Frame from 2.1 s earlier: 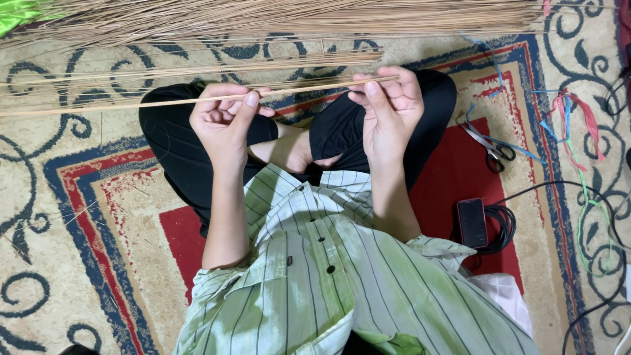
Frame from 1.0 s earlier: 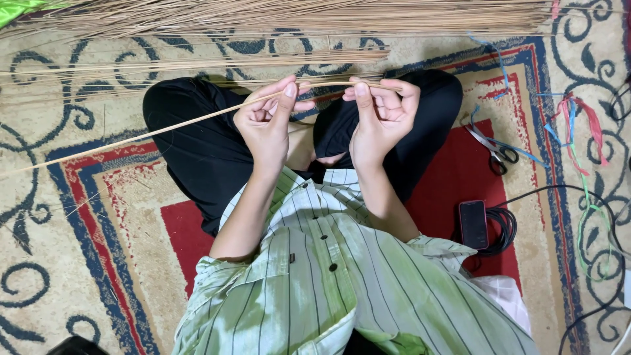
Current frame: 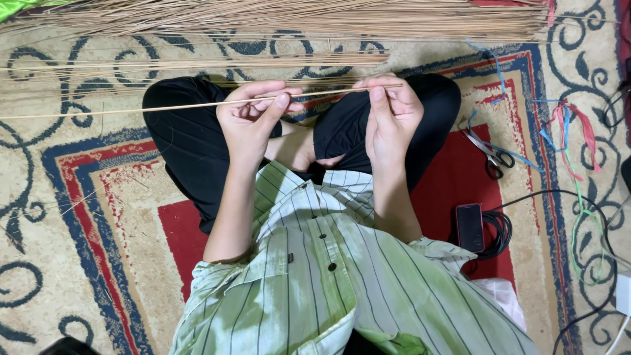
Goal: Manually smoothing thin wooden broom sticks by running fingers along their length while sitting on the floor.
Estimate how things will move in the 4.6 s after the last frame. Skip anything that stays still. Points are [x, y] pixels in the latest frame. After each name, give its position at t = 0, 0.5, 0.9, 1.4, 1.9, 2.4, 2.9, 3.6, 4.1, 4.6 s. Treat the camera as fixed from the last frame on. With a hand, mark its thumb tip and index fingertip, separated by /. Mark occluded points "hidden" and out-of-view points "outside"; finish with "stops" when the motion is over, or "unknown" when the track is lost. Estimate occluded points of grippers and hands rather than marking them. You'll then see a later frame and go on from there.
thin wooden broom stick: [201, 106] [202, 106] [204, 106] [204, 108] [205, 110] [205, 109] [204, 108] [198, 108] [214, 105] [229, 100]
left hand: [289, 97]/[285, 81] [272, 95]/[265, 82] [275, 100]/[268, 90] [274, 100]/[264, 93] [277, 103]/[267, 97] [277, 101]/[266, 96] [279, 99]/[269, 93] [281, 95]/[272, 87] [298, 105]/[290, 80] [279, 101]/[271, 76]
right hand: [376, 86]/[369, 83] [377, 89]/[368, 83] [366, 94]/[355, 87] [341, 104]/[343, 97] [352, 97]/[350, 97] [339, 105]/[338, 108] [319, 130]/[324, 131] [306, 158]/[313, 159] [338, 97]/[330, 75] [388, 76]/[382, 84]

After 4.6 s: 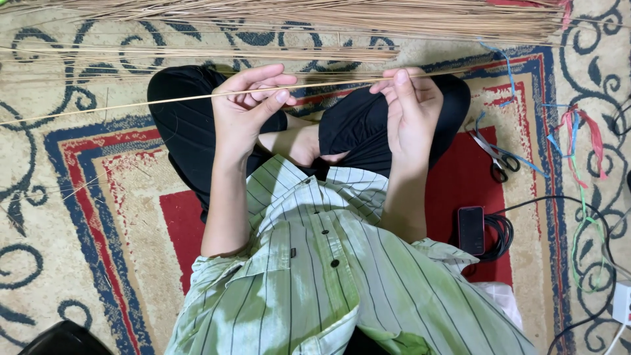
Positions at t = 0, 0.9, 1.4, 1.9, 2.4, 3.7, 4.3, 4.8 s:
thin wooden broom stick: [237, 93] [276, 78] [289, 85] [308, 79] [318, 80] [327, 73] [337, 93] [341, 86]
left hand: [288, 96]/[281, 69] [258, 75]/[267, 65] [308, 83]/[318, 74] [290, 79]/[299, 67] [280, 74]/[293, 64] [250, 69]/[268, 56] [296, 83]/[310, 85] [303, 83]/[324, 78]
right hand: [400, 74]/[393, 83] [448, 69]/[440, 72] [391, 76]/[389, 84] [414, 72]/[411, 82] [421, 75]/[411, 82] [462, 71]/[450, 72] [389, 83]/[382, 85] [402, 77]/[401, 77]

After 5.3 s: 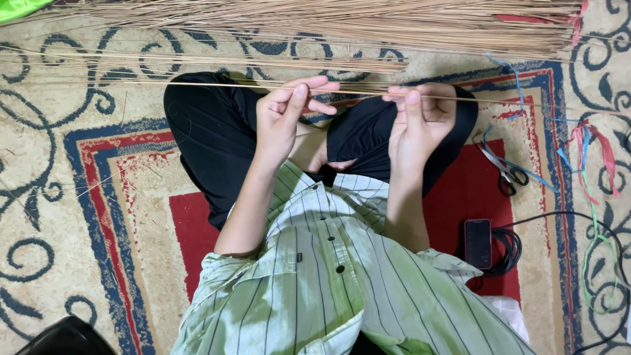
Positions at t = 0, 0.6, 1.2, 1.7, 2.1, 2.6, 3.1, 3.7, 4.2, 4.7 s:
thin wooden broom stick: [365, 93] [376, 101] [408, 90] [421, 98] [430, 93] [440, 98] [447, 100] [453, 94] [454, 99] [439, 90]
left hand: [304, 86]/[325, 78] [301, 86]/[322, 94] [285, 80]/[309, 71] [316, 90]/[339, 92] [289, 83]/[309, 70] [314, 96]/[332, 92] [314, 95]/[331, 91] [298, 90]/[322, 89] [300, 97]/[309, 62] [268, 75]/[283, 75]
right hand: [416, 90]/[421, 89] [399, 91]/[404, 92] [439, 84]/[448, 86] [392, 92]/[400, 93] [420, 85]/[424, 86] [403, 92]/[405, 92] [403, 92]/[404, 91] [405, 91]/[411, 90] [399, 89]/[406, 90] [425, 85]/[428, 83]

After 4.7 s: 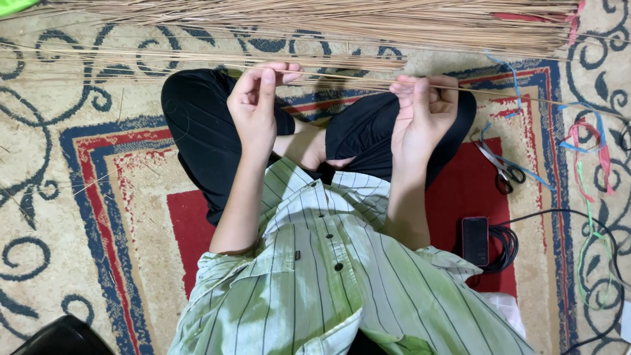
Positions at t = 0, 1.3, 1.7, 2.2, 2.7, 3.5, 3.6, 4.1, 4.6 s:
thin wooden broom stick: [439, 86] [426, 91] [410, 95] [379, 87] [363, 104] [341, 92] [342, 93] [337, 105] [319, 78]
left hand: [267, 70]/[283, 71] [291, 84]/[313, 94] [311, 90]/[326, 82] [293, 84]/[311, 79] [312, 92]/[333, 98] [303, 86]/[326, 85] [305, 88]/[327, 87] [307, 89]/[334, 98] [225, 67]/[255, 68]
right hand: [425, 81]/[428, 80] [408, 85]/[414, 88] [398, 89]/[404, 89] [426, 86]/[429, 89] [401, 92]/[402, 93] [409, 88]/[403, 87] [407, 88]/[401, 87] [386, 93]/[383, 94] [427, 79]/[420, 83]

